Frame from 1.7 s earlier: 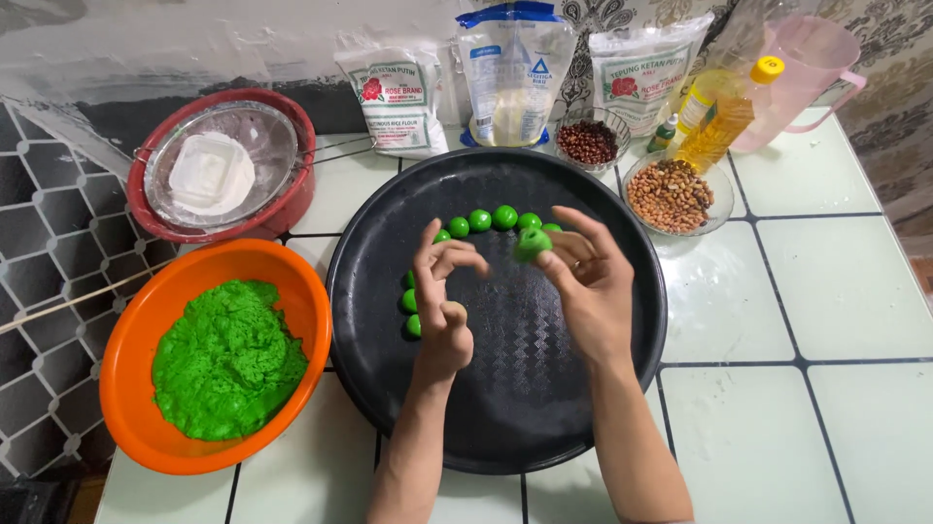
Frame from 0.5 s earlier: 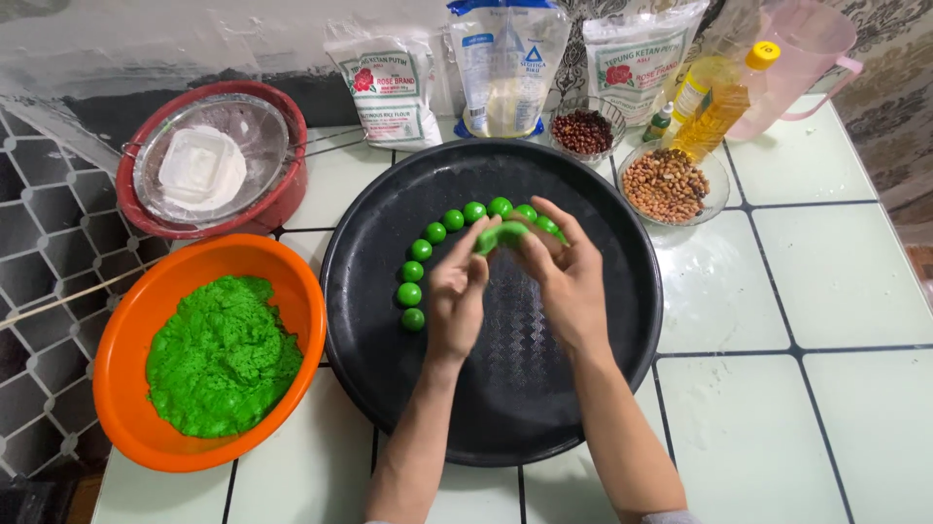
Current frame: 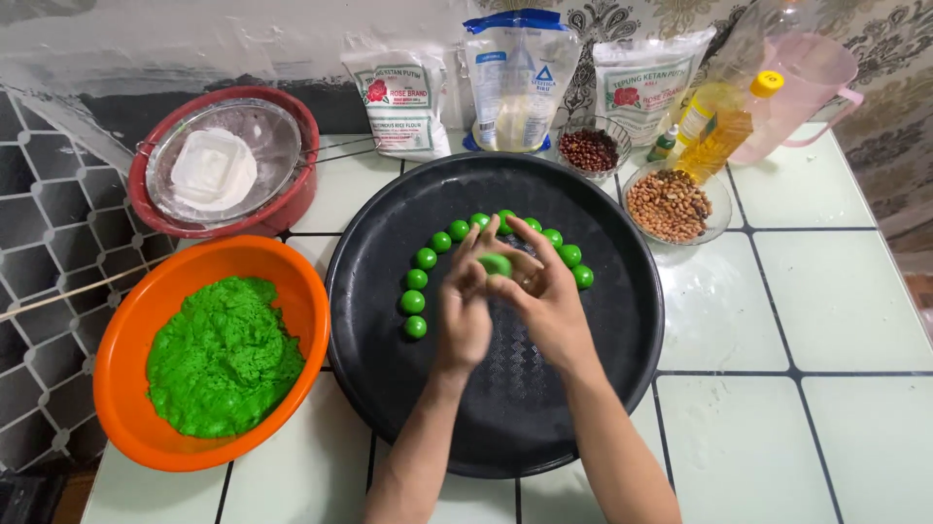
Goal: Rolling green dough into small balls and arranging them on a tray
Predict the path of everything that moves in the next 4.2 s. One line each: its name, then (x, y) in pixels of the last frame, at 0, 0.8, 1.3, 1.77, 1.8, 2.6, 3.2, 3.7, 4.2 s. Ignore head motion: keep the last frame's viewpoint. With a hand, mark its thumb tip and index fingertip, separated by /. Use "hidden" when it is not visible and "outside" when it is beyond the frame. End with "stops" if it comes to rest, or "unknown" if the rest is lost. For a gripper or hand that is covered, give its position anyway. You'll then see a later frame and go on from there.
small piece of green dough: (494, 265) (475, 252) (505, 256) (505, 261) (507, 255) (515, 277) (472, 256) (513, 273) (466, 235)
left hand: (474, 268)/(486, 226) (485, 267)/(472, 220) (493, 298)/(493, 216) (494, 268)/(496, 246) (494, 268)/(499, 239) (517, 273)/(524, 251) (463, 251)/(478, 230) (523, 281)/(513, 245) (459, 243)/(460, 223)
right hand: (492, 280)/(508, 214) (582, 260)/(536, 212) (501, 270)/(539, 204) (527, 262)/(552, 211) (528, 260)/(554, 207) (508, 286)/(519, 220) (540, 269)/(524, 216) (513, 285)/(520, 222) (511, 287)/(492, 226)

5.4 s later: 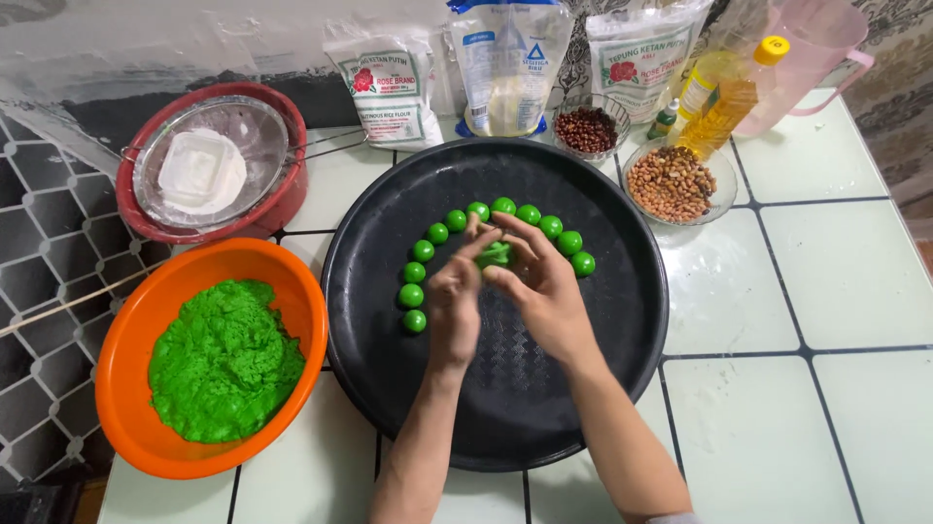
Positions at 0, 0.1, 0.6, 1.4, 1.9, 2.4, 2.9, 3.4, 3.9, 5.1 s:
small piece of green dough: (494, 255) (502, 254) (494, 237) (505, 245) (498, 254) (510, 269) (459, 247) (496, 265) (433, 255) (458, 263)
left hand: (467, 253)/(487, 223) (515, 270)/(496, 223) (474, 262)/(483, 214) (474, 253)/(484, 223) (473, 256)/(484, 218) (502, 264)/(506, 246) (456, 249)/(458, 218) (492, 262)/(496, 240) (432, 254)/(456, 216) (435, 250)/(466, 233)
right hand: (490, 269)/(505, 205) (504, 269)/(518, 203) (513, 266)/(507, 204) (516, 254)/(536, 194) (496, 267)/(514, 200) (510, 292)/(511, 218) (513, 273)/(500, 213) (505, 278)/(519, 213) (495, 295)/(486, 221) (513, 257)/(508, 216)

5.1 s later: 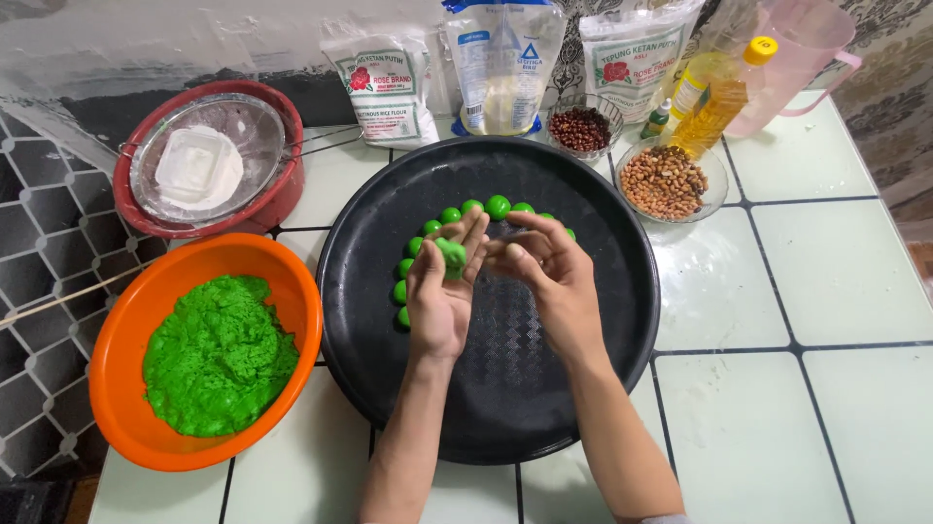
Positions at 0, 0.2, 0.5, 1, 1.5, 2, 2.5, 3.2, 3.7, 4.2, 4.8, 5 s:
small piece of green dough: (450, 256) (459, 269) (490, 263) (449, 239) (496, 263) (487, 230) (492, 248) (494, 249) (467, 249) (492, 227) (500, 248) (502, 275)
left hand: (428, 244)/(459, 227) (424, 252)/(464, 256) (490, 271)/(493, 237) (444, 242)/(451, 211) (490, 263)/(484, 215) (482, 249)/(472, 207) (468, 258)/(482, 219) (471, 251)/(478, 232) (455, 248)/(460, 219) (457, 248)/(471, 213) (486, 264)/(501, 220) (500, 260)/(502, 243)
right hand: (505, 250)/(500, 210) (475, 267)/(475, 223) (492, 275)/(503, 214) (484, 268)/(477, 208) (484, 274)/(504, 205) (516, 245)/(510, 193) (480, 266)/(489, 206) (510, 249)/(517, 201) (489, 257)/(507, 193) (516, 238)/(538, 184) (497, 261)/(522, 201) (498, 280)/(500, 211)

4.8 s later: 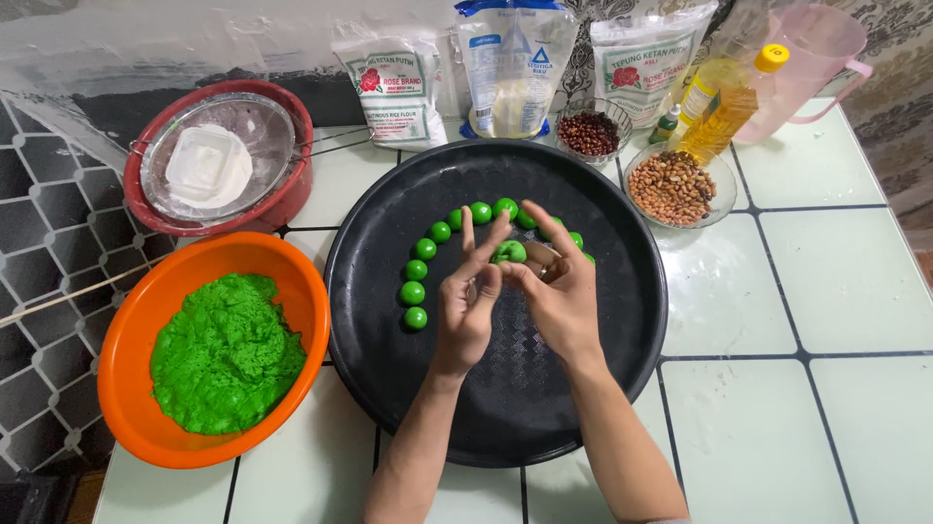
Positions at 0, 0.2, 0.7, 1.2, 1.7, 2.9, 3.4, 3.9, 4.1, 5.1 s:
small piece of green dough: (509, 253) (511, 280) (459, 240) (498, 261) (470, 239) (445, 253) (516, 285) (469, 241) (479, 246) (497, 232)
left hand: (497, 270)/(512, 226) (509, 265)/(511, 249) (463, 252)/(455, 223) (504, 267)/(487, 217) (477, 256)/(467, 216) (437, 247)/(446, 222) (512, 274)/(516, 256) (464, 253)/(455, 225) (439, 248)/(470, 228) (471, 253)/(484, 219)
right hand: (506, 266)/(531, 207) (506, 285)/(510, 217) (515, 271)/(488, 226) (504, 281)/(515, 213) (514, 302)/(496, 222) (513, 253)/(496, 222) (505, 293)/(514, 216) (529, 265)/(502, 208) (492, 268)/(509, 205) (520, 245)/(537, 192)

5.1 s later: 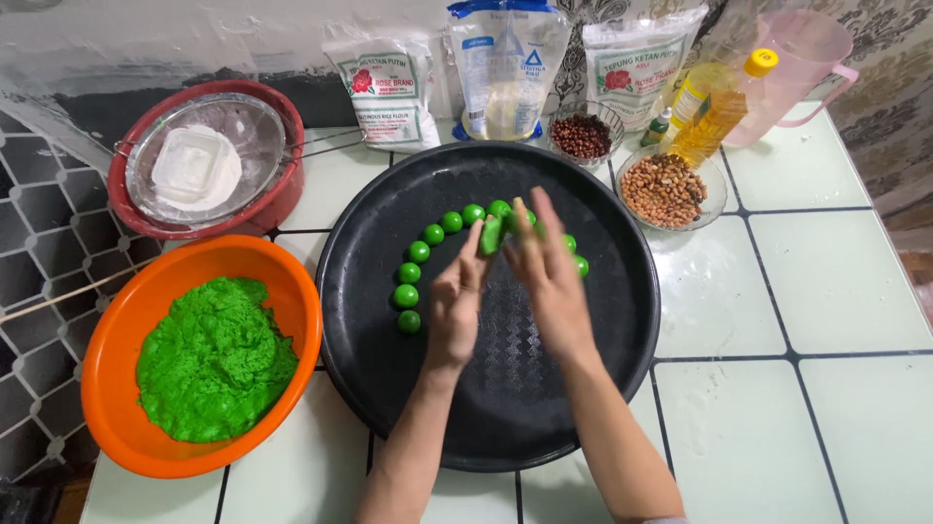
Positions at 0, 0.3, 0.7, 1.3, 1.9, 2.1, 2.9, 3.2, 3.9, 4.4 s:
small piece of green dough: (491, 234) (448, 248) (497, 274) (449, 238) (481, 242) (464, 238) (490, 268) (493, 245) (500, 268) (448, 238)
left hand: (465, 255)/(478, 221) (435, 248)/(447, 224) (519, 283)/(504, 242) (454, 252)/(446, 220) (438, 250)/(456, 222) (463, 257)/(461, 215) (484, 269)/(489, 246) (459, 252)/(484, 222) (483, 267)/(496, 235) (450, 247)/(444, 220)
right hand: (514, 247)/(531, 194) (504, 261)/(496, 216) (500, 286)/(514, 211) (500, 279)/(498, 214) (520, 251)/(537, 201) (494, 292)/(482, 215) (490, 273)/(511, 206) (523, 252)/(536, 195) (491, 281)/(510, 215) (489, 274)/(476, 225)

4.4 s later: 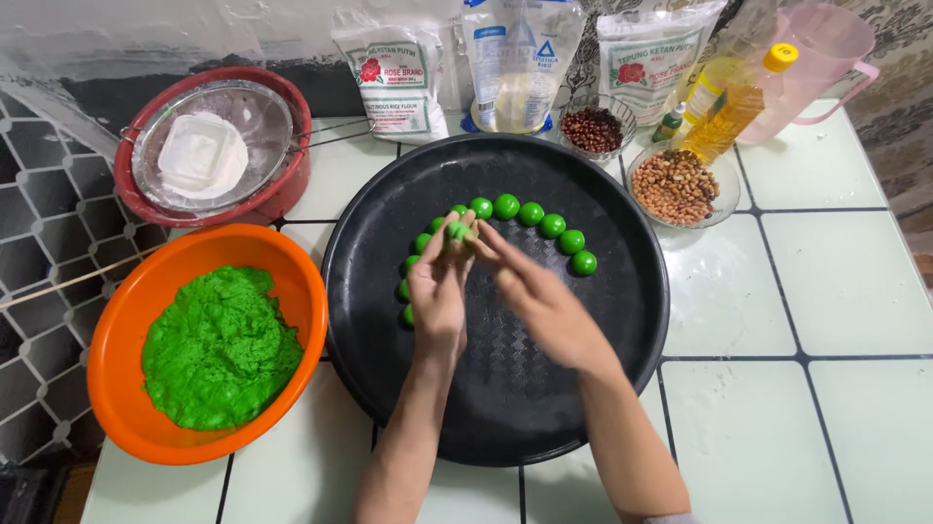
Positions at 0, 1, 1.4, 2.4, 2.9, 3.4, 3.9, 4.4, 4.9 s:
small piece of green dough: (458, 231) (473, 230) (482, 258) (474, 233) (503, 256) (483, 231) (492, 256) (508, 230) (503, 253)
left hand: (459, 241)/(454, 213) (467, 248)/(462, 207) (462, 252)/(487, 237) (487, 258)/(465, 209) (502, 277)/(503, 220) (471, 257)/(471, 207) (501, 265)/(496, 223) (473, 262)/(494, 234) (494, 267)/(487, 216)
right hand: (500, 269)/(487, 219) (500, 285)/(551, 194) (499, 282)/(520, 207) (543, 284)/(501, 214) (506, 277)/(528, 211) (504, 280)/(505, 211) (489, 274)/(508, 204) (520, 251)/(536, 193) (496, 270)/(515, 206)

